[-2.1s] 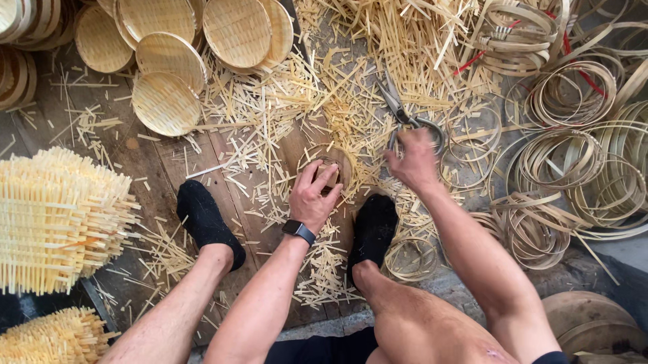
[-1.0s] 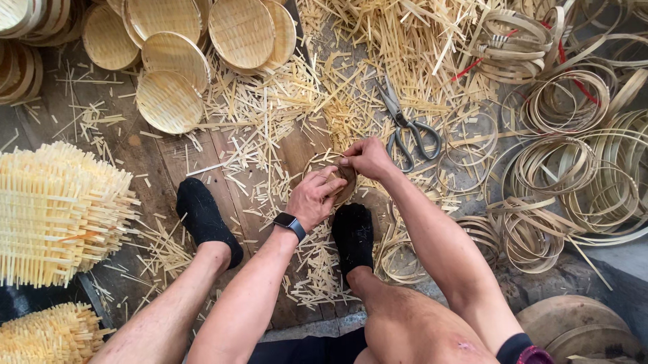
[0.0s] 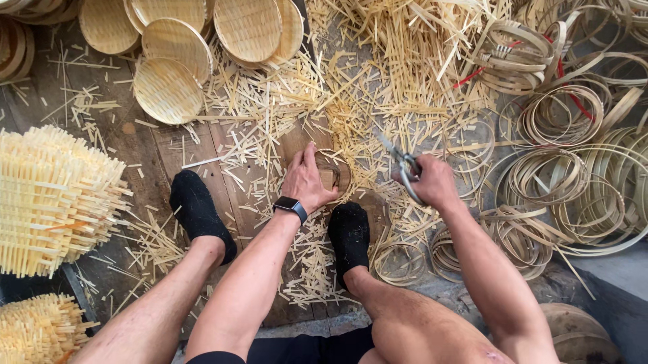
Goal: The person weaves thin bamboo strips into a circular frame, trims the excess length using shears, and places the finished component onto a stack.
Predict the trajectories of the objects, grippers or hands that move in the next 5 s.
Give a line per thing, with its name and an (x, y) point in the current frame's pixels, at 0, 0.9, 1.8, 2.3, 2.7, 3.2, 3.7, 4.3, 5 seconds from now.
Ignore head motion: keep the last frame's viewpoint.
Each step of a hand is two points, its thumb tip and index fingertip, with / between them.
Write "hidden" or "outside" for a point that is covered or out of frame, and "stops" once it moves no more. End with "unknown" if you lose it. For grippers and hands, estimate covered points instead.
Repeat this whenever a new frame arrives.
large metal shears: (405, 165) (367, 160) (424, 131) stops
round wooden mold with block handle: (326, 176) (321, 178) (332, 180) (332, 180) (338, 165) (347, 168) (352, 171) (349, 166) (340, 174)
thin bamboo ring: (328, 176) (322, 175) (330, 178) (333, 178) (338, 165) (341, 163) (346, 164) (346, 165) hidden
left hand: (335, 191)/(307, 143) (326, 188)/(318, 167) (316, 172)/(307, 164) (316, 155)/(313, 152) (324, 169)/(329, 169) (318, 157)/(312, 151) (323, 157)/(316, 152) (306, 151)/(316, 160) (318, 146)/(320, 145)
right hand: (397, 179)/(419, 179) (383, 174)/(399, 155) (341, 159)/(341, 156) (353, 173)/(357, 171) (357, 166)/(361, 170) (340, 173)/(361, 153) (341, 171)/(366, 161) (340, 167)/(363, 148) (332, 179)/(342, 158)

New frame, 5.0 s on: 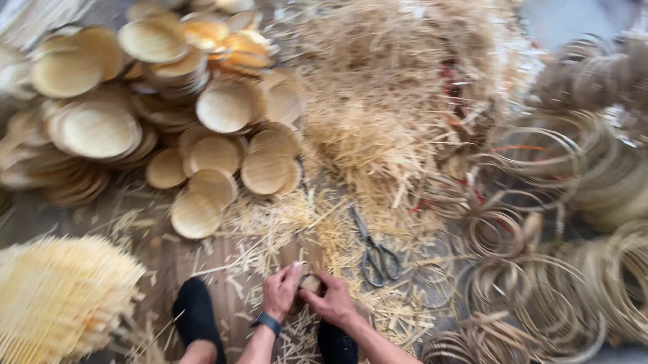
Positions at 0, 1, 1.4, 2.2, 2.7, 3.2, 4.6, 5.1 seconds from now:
round wooden mold with block handle: (310, 285) (311, 285) (297, 281) (299, 268) (299, 268) hidden hidden hidden
square woven bamboo mat: (61, 295) (61, 295) (61, 295) (59, 294) (80, 210) (297, 277) (316, 289) (316, 289)
left hand: (293, 266)/(294, 266) (299, 267)/(307, 274) (104, 259)/(89, 255) (38, 352)/(33, 359) (29, 262)/(17, 272) (273, 286)/(256, 277) (312, 267)/(309, 261) (342, 264)/(347, 272)
right hand: (304, 293)/(312, 276) (336, 265)/(321, 266) (320, 275)/(315, 280) (346, 255)/(335, 266) (341, 253)/(330, 261) (317, 275)/(319, 266) (410, 267)/(410, 269) (373, 280)/(371, 264)

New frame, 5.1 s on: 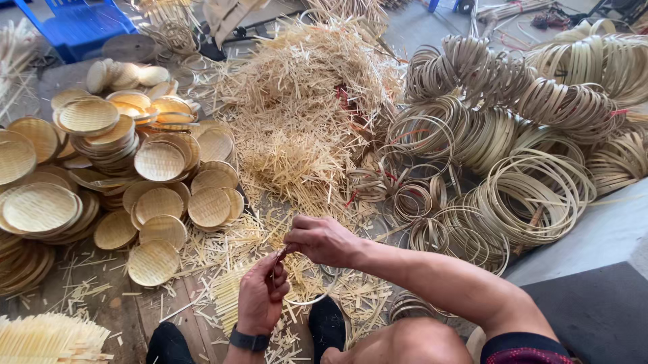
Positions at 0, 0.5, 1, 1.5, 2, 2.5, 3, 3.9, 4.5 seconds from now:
square woven bamboo mat: (235, 293) (235, 293) (235, 293) (235, 293) (235, 293) (235, 293) (235, 293) (235, 293) (270, 274)
thin bamboo ring: (306, 275) (290, 304) (241, 255) (257, 278) (258, 281) (260, 286) (267, 285) (278, 283) (280, 282)
left hand: (268, 254)/(274, 260) (229, 247)/(253, 279) (195, 252)/(213, 253) (240, 252)/(239, 264) (223, 268)/(224, 269) (238, 292)/(234, 291) (245, 295)/(239, 291) (258, 285)/(251, 285) (273, 261)/(273, 257)
right hand: (288, 252)/(284, 241) (258, 280)/(262, 272) (274, 226)/(264, 242) (259, 239)/(280, 253) (274, 256)/(274, 254) (278, 270)/(280, 266) (283, 269)/(284, 265) (294, 268)/(298, 264) (281, 298)/(283, 312)

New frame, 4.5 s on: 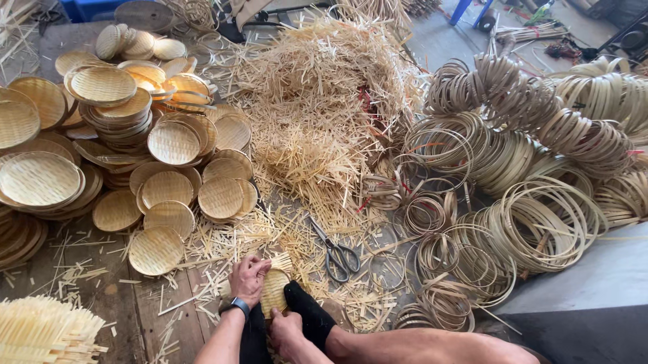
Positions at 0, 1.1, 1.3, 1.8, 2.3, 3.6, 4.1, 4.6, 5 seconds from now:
large metal shears: (333, 250) (333, 250) (333, 250) (333, 250) (328, 262) (302, 269) stops
round wooden mold with block handle: hidden hidden (266, 280) (266, 294) (262, 279) (266, 279) (264, 280) stops
square woven bamboo mat: (271, 286) (274, 284) (267, 267) hidden hidden hidden hidden hidden hidden
thin bamboo ring: (273, 290) (274, 287) (266, 280) (267, 290) (262, 275) (267, 274) (263, 276) stops
left hand: (269, 268)/(269, 264) (274, 274)/(268, 262) (265, 278)/(258, 262) (275, 301)/(265, 276) (273, 282)/(258, 260) (272, 284)/(268, 262) (269, 289)/(268, 268) (265, 289)/(257, 270) (268, 292)/(264, 271)
right hand: (273, 306)/(274, 321) (290, 256)/(301, 263) (345, 247)/(354, 240) (345, 263)/(349, 253) (335, 281)/(336, 272) (316, 269)/(323, 262) (322, 266)/(326, 260) (320, 268)/(324, 263) (320, 271)/(322, 264)

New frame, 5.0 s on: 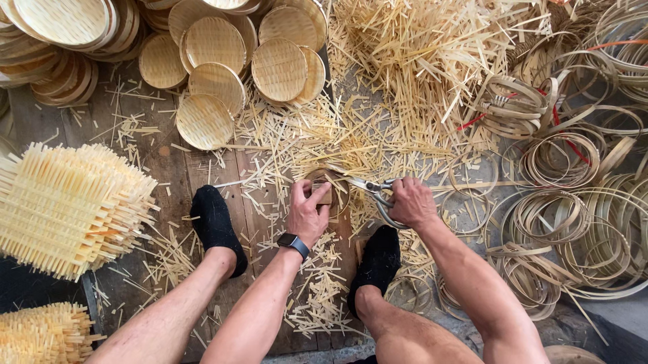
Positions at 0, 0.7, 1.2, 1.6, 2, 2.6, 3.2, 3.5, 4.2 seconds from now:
large metal shears: (374, 189) (374, 190) (380, 191) (379, 191) (375, 187) (419, 163) (427, 164) stops
round wooden mold with block handle: (324, 190) (328, 192) (325, 193) (327, 194) (330, 198) (340, 200) (345, 208) (345, 208) (342, 179)
thin bamboo ring: (325, 190) (328, 192) (325, 194) (328, 194) (331, 198) (342, 199) (344, 205) (346, 205) (341, 180)
left hand: (328, 207)/(329, 185) (328, 205)/(327, 180) (324, 206)/(332, 178) (332, 210)/(336, 181) (336, 209)/(347, 187) (348, 207)/(331, 176) (330, 194)/(323, 190) (328, 190)/(327, 187) (327, 194)/(330, 193)
right hand: (394, 199)/(401, 191) (392, 199)/(401, 191) (391, 207)/(406, 186) (395, 198)/(405, 189) (391, 202)/(402, 185) (408, 191)/(427, 175) (364, 195)/(366, 197) (364, 194)/(365, 194) (361, 187)/(361, 188)

